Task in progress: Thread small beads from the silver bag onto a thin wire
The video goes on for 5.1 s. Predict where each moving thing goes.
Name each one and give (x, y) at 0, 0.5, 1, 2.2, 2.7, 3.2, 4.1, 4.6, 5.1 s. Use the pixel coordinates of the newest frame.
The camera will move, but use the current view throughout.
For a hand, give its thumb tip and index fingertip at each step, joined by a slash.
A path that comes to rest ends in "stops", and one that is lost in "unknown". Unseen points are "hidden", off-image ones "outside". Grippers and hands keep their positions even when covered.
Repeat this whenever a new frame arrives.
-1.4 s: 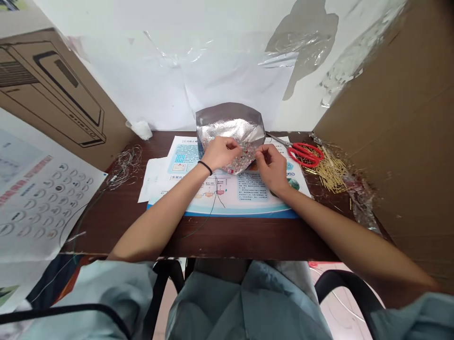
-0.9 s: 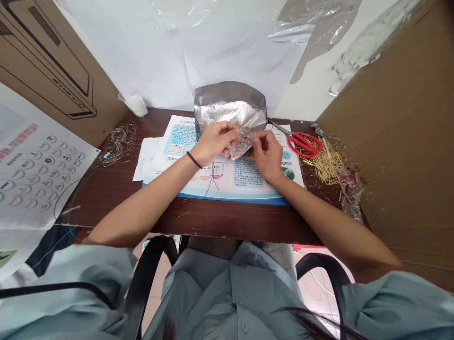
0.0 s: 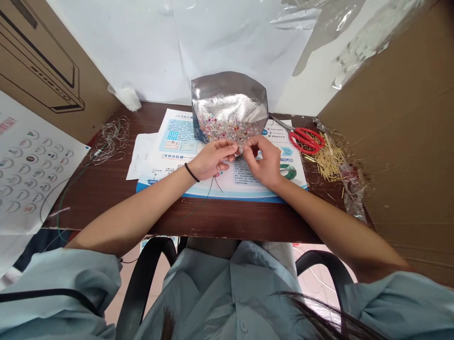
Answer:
thin wire: (241, 147) (240, 147) (240, 146) (239, 147) (238, 147) (234, 149) (218, 144) stops
left hand: (242, 148)/(236, 152) (242, 149)/(235, 151) (243, 149)/(235, 151) (244, 145)/(236, 153) (241, 147)/(236, 152) (236, 137)/(228, 144) (218, 120)/(211, 131) (221, 123)/(219, 133) (222, 125)/(214, 136)
right hand: (246, 146)/(245, 152) (244, 147)/(244, 153) (244, 148)/(244, 153) (242, 149)/(240, 152) (242, 148)/(238, 151) (240, 151)/(237, 154) (244, 154)/(244, 159) (253, 156)/(253, 158) (253, 155)/(250, 157)

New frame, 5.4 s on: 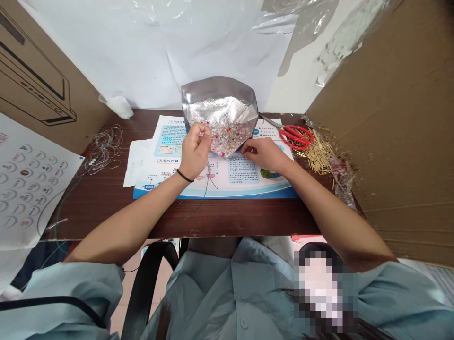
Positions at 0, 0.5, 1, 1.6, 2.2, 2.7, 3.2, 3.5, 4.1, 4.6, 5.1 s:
thin wire: (211, 144) (214, 144) (220, 148) (222, 149) (224, 150) (224, 150) (230, 151) (232, 151) (243, 136) stops
left hand: (213, 129)/(207, 140) (216, 133)/(210, 143) (223, 143)/(218, 150) (225, 142)/(219, 148) (225, 141)/(218, 150) (224, 141)/(218, 149) (230, 147)/(227, 152) (230, 150)/(228, 155) (216, 140)/(218, 145) (217, 142)/(221, 146) (210, 137)/(216, 142)
right hand: (248, 154)/(241, 156) (255, 144)/(251, 145) (259, 144)/(253, 142) (242, 156)/(237, 160) (240, 157)/(238, 161) (244, 154)/(242, 159) (230, 155)/(231, 152) (232, 154)/(233, 158) (246, 136)/(246, 141) stops

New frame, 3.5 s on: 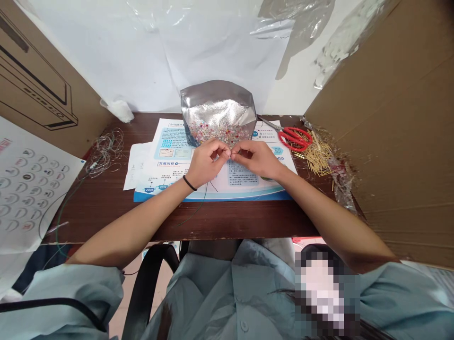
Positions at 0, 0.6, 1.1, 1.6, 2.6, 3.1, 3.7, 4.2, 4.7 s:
thin wire: (231, 154) (242, 138) stops
left hand: (229, 152)/(227, 157) (216, 142)/(217, 147) (217, 145)/(220, 149) (210, 140)/(216, 144) (218, 149)/(219, 152) (218, 150)/(218, 151) (228, 131)/(230, 136) (228, 134)/(230, 135) (228, 133)/(223, 139)
right hand: (231, 156)/(232, 160) (245, 139)/(245, 143) stops

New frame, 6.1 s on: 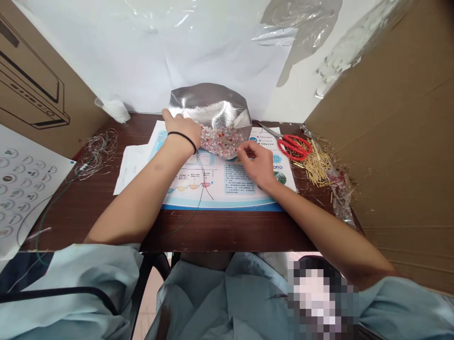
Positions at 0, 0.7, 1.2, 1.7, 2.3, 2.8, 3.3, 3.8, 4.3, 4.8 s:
left hand: (192, 136)/(194, 136) (192, 126)/(196, 128) (217, 141)/(221, 142) (226, 134)/(228, 134) (208, 134)/(213, 135) (207, 136)/(212, 138) (212, 138)/(215, 140) (204, 136)/(211, 139) (206, 137)/(212, 140) (216, 144)/(217, 144)

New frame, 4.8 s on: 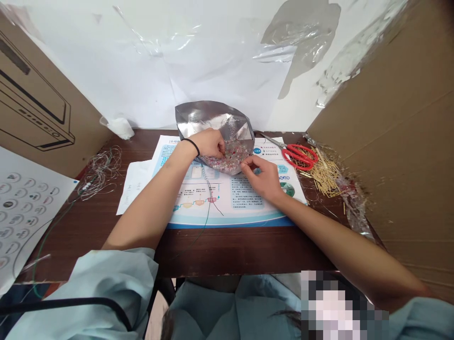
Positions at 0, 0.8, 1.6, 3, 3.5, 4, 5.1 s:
thin wire: (240, 163) (241, 164) (240, 164) (249, 157) (249, 157) (249, 158) (243, 162)
left hand: (221, 156)/(222, 156) (233, 144)/(233, 147) (228, 151)/(231, 154) (224, 150)/(228, 151) (225, 153)/(227, 154) (229, 153)/(229, 155) (233, 173)/(231, 175)
right hand: (244, 165)/(242, 169) (244, 165)/(242, 170) (244, 165)/(243, 171) (252, 158)/(251, 162) (252, 159)/(250, 163) (251, 160)/(250, 163) (246, 162)/(242, 163)

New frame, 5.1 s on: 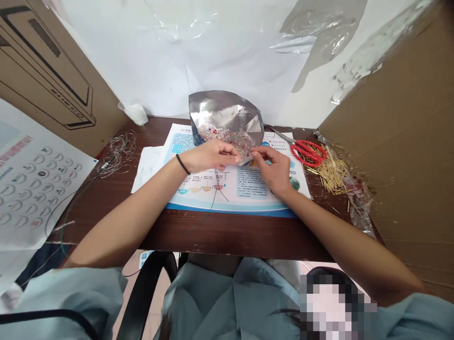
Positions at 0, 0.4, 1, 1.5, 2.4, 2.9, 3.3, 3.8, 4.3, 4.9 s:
thin wire: (250, 152) (241, 164) (243, 162) (242, 164) (241, 166) (239, 166) (238, 165) (238, 167) (233, 165) (226, 162)
small bead: (238, 158) (235, 165) (237, 164) (238, 166) (238, 166) (237, 166) (237, 166) (237, 167) hidden hidden
left hand: (239, 161)/(237, 164) (238, 164)/(236, 170) (240, 164)/(238, 168) (242, 166)/(238, 171) (242, 165)/(238, 171) (241, 166)/(237, 171) (242, 165)/(238, 171) (242, 164)/(234, 172) (229, 145)/(221, 153) (227, 149)/(220, 155)
right hand: (253, 152)/(249, 154) (245, 160)/(239, 162) (250, 158)/(247, 163) (246, 161)/(245, 166) (244, 164)/(242, 168) (242, 164)/(240, 169) (241, 164)/(239, 168) (241, 165)/(240, 167) (240, 167)/(240, 170) (253, 163)/(252, 168)

